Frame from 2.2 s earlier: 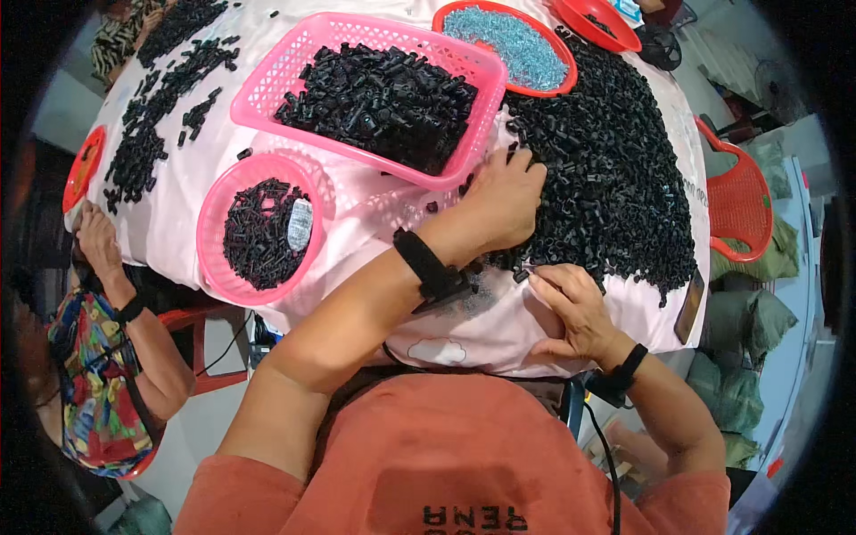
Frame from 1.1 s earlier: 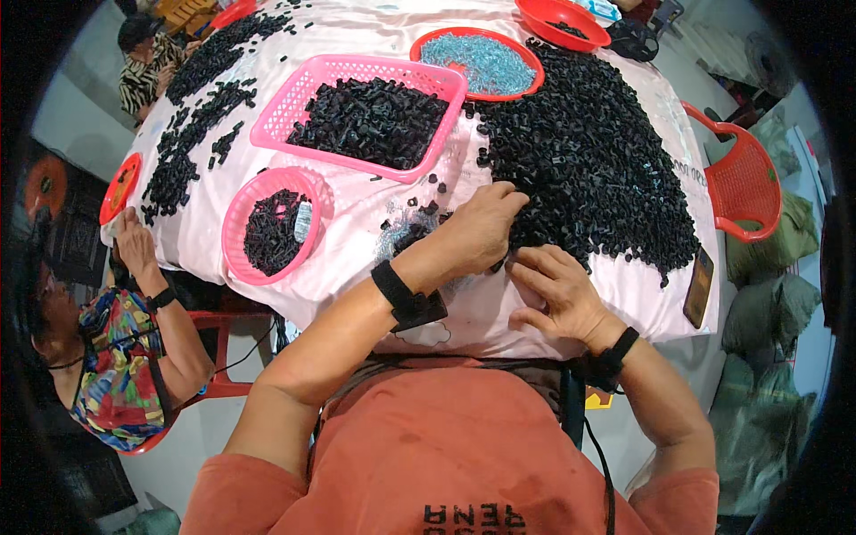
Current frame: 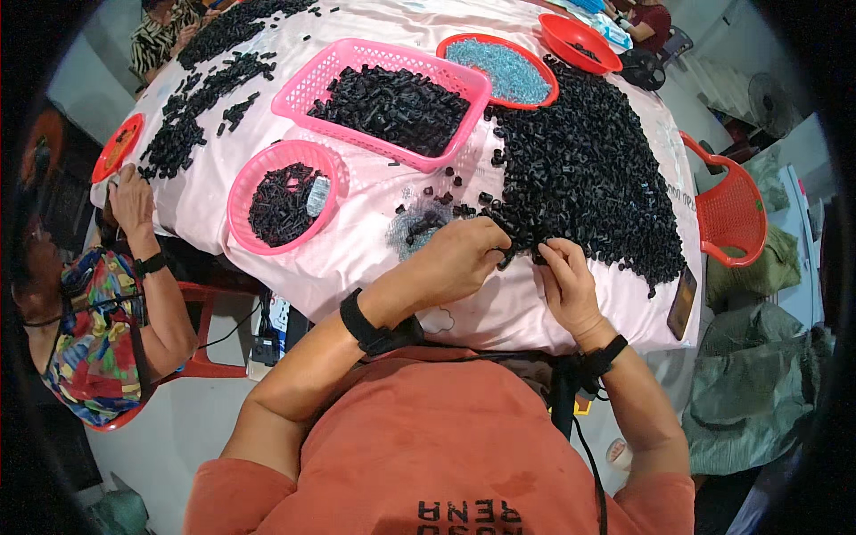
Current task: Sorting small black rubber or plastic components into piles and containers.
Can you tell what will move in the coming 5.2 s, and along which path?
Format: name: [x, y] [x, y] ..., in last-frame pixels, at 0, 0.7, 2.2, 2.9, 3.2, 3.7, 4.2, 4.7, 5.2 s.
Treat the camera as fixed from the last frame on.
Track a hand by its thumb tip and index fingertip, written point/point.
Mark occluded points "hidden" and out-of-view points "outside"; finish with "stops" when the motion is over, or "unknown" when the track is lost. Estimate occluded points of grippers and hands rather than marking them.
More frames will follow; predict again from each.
small black plastic cap: hidden [539, 259] [518, 262] [516, 255] [533, 246] [547, 242] [544, 219] [513, 235] [520, 238]
left hand: [499, 254]/[504, 243] [508, 248]/[516, 233] [478, 286]/[484, 279] [467, 274]/[472, 265] [470, 261]/[473, 255] [487, 256]/[484, 253] [480, 236]/[481, 231] [504, 220]/[505, 216] [516, 225]/[519, 217]
right hand: [546, 269]/[544, 251] [547, 271]/[540, 253] [528, 261]/[518, 255] [522, 251]/[510, 248] [542, 244]/[532, 241] [554, 242]/[544, 230] [549, 223]/[539, 212] [520, 240]/[507, 230] [526, 242]/[512, 233]

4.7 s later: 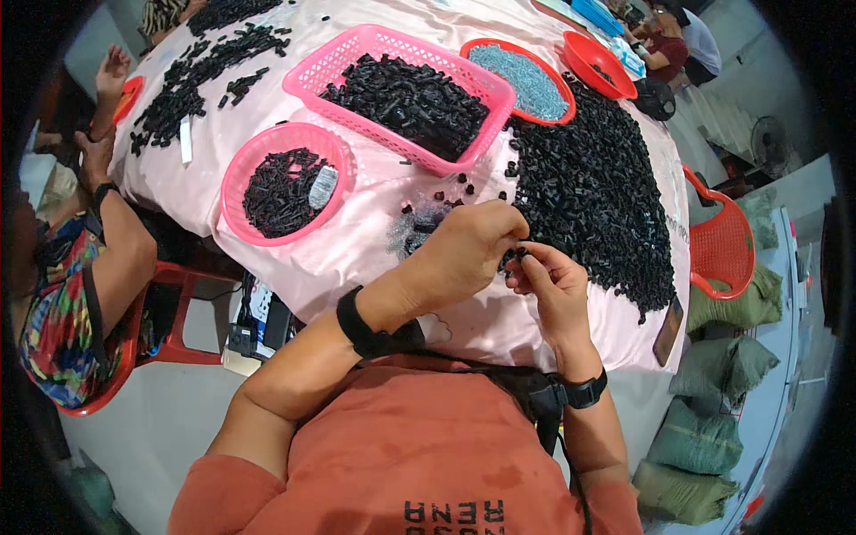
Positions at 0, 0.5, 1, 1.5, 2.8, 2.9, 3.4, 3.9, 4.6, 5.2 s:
small black plastic cap: [520, 251] [528, 255] [530, 257] hidden hidden hidden [566, 258] [578, 261] stops
left hand: [518, 236]/[519, 232] [529, 243]/[533, 235] [525, 250]/[537, 240] [529, 263]/[540, 248] [527, 262]/[526, 256] [528, 267]/[530, 259] [488, 259]/[488, 257] [488, 263]/[494, 258] [520, 286]/[524, 280] [517, 289]/[519, 282]
right hand: [528, 257]/[515, 245] [534, 260]/[519, 250] [535, 262]/[521, 252] [541, 262]/[528, 255] [534, 265]/[522, 257] [536, 264]/[523, 257] [570, 260]/[560, 252] [583, 261]/[570, 256] [576, 264]/[565, 256] [577, 265]/[566, 257]

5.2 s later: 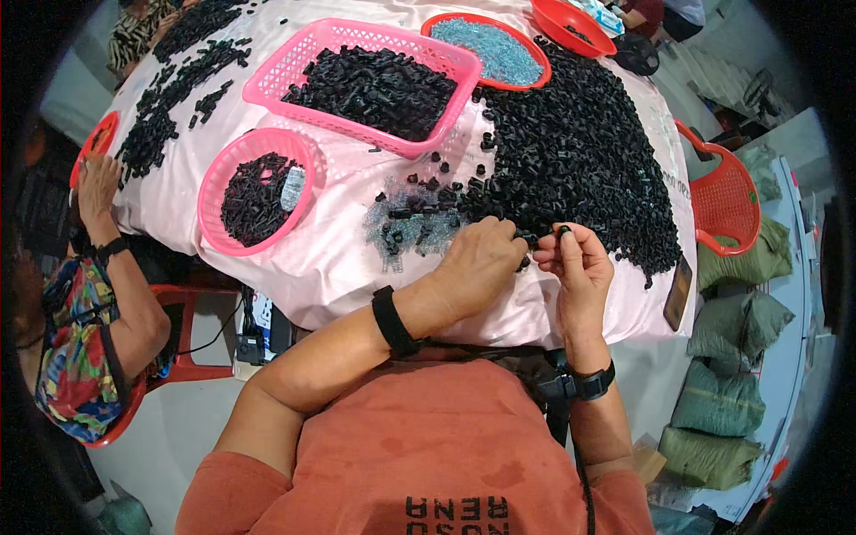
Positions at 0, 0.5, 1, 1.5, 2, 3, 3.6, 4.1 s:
small black plastic cap: [563, 231] [550, 233] [517, 241] [521, 238] [526, 235] [519, 241] [510, 232] hidden
left hand: [508, 265]/[509, 257] [509, 251]/[506, 242] [508, 234]/[508, 230] [519, 238]/[526, 231] [520, 246]/[532, 217] [512, 253]/[526, 221] [504, 241]/[509, 216] [457, 184]/[457, 170]
right hand: [568, 233]/[555, 226] [555, 236]/[543, 228] [519, 243]/[508, 238] [521, 243]/[506, 236] [535, 236]/[520, 232] [529, 239]/[513, 240] [535, 236]/[515, 239] [535, 267]/[533, 258]

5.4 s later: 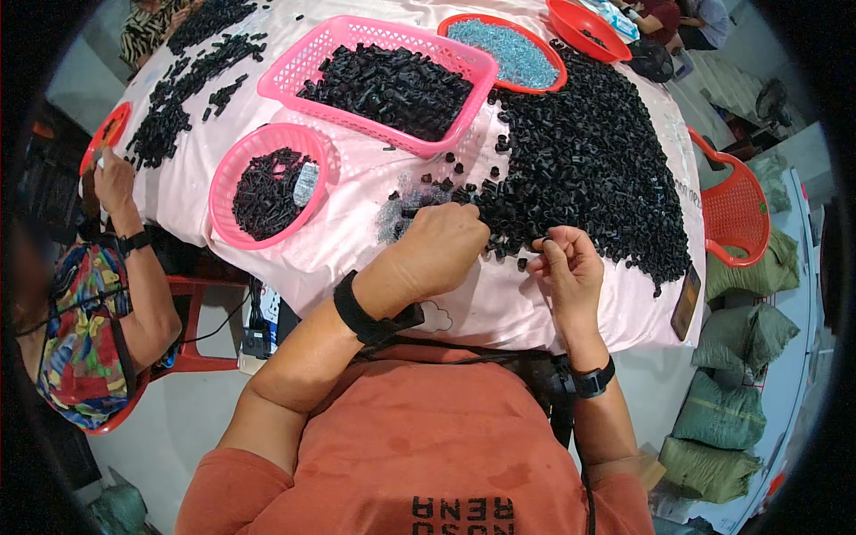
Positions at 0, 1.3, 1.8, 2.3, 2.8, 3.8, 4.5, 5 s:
small black plastic cap: [546, 242] [536, 241] [523, 246] [519, 250] [524, 245] [562, 237] [547, 244] [549, 243]
left hand: [465, 245]/[469, 245] [516, 236]/[517, 230] [518, 241]/[516, 233] [520, 239]/[516, 234] [522, 239]/[517, 233] [483, 241]/[483, 239] [494, 223]/[506, 206] [496, 221]/[507, 201]
right hand: [548, 243]/[547, 235] [546, 238]/[535, 234] [529, 246]/[523, 242] [526, 250]/[514, 242] [530, 247]/[517, 240] [565, 240]/[559, 230] [549, 244]/[540, 234] [552, 241]/[543, 232]

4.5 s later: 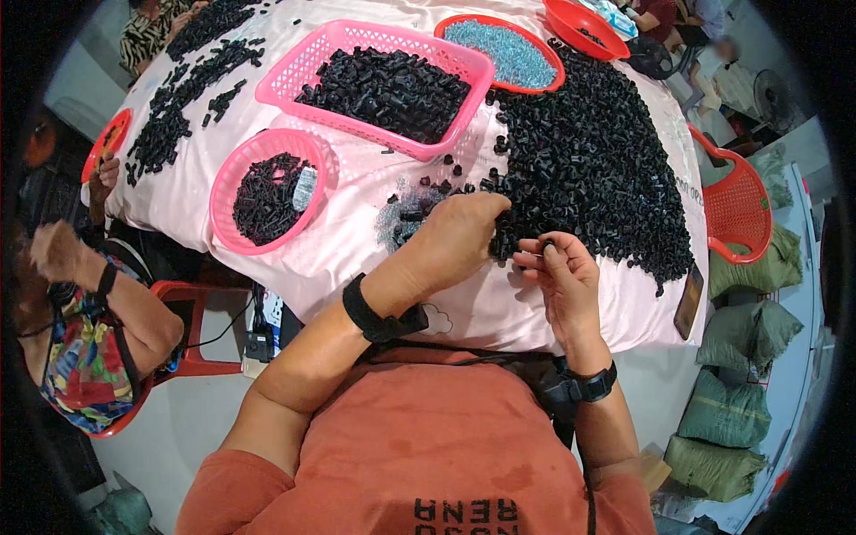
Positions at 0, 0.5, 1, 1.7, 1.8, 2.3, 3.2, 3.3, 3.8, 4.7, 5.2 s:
small black plastic cap: [547, 245] [549, 244] [524, 248] [542, 243] [539, 245] [536, 245] [524, 243] [523, 243] [528, 243] [538, 241] [538, 241]
left hand: [493, 225]/[505, 208] [495, 223]/[506, 202] [495, 218]/[504, 209] [496, 218]/[499, 213] [497, 220]/[499, 215] [499, 220]/[502, 215] [516, 236]/[518, 226] [517, 235]/[518, 227] [518, 231]/[518, 226] [527, 257]/[540, 219] [526, 257]/[538, 223]
right hand: [549, 245]/[540, 235] [552, 242]/[543, 233] [527, 250]/[517, 240] [543, 247]/[533, 236] [540, 249]/[531, 236] [538, 248]/[530, 237] [528, 244]/[515, 237] [529, 242]/[514, 237] [529, 237]/[515, 233] [547, 242]/[529, 248] [547, 240]/[531, 240]

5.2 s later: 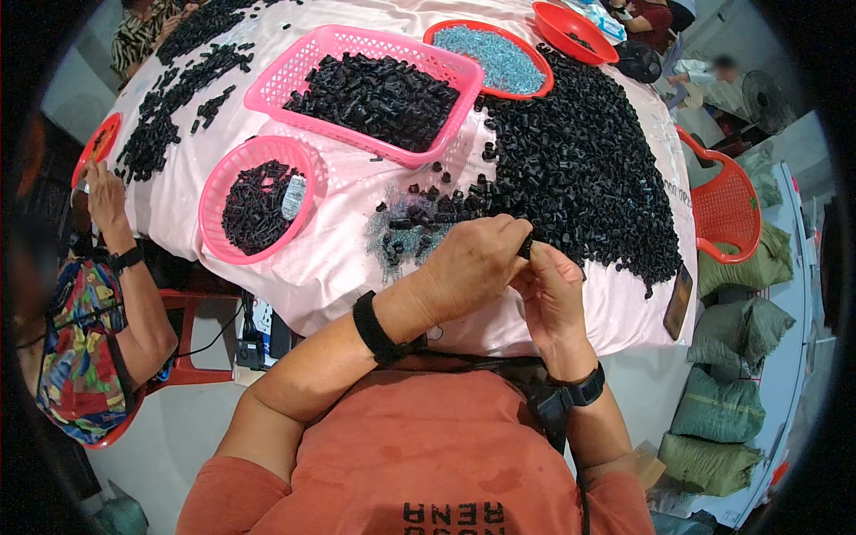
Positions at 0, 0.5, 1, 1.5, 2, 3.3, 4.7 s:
left hand: [515, 263]/[527, 230] [517, 265]/[528, 239] [452, 133]/[449, 93] [478, 248]/[482, 239] [515, 250]/[509, 234] [457, 249]/[460, 250] [465, 242]/[471, 237]
right hand: [535, 246]/[519, 246] [535, 248]/[518, 252] [557, 242]/[537, 240] [552, 248]/[538, 244] [515, 259]/[516, 237] [517, 262]/[514, 252] [519, 262]/[516, 248]

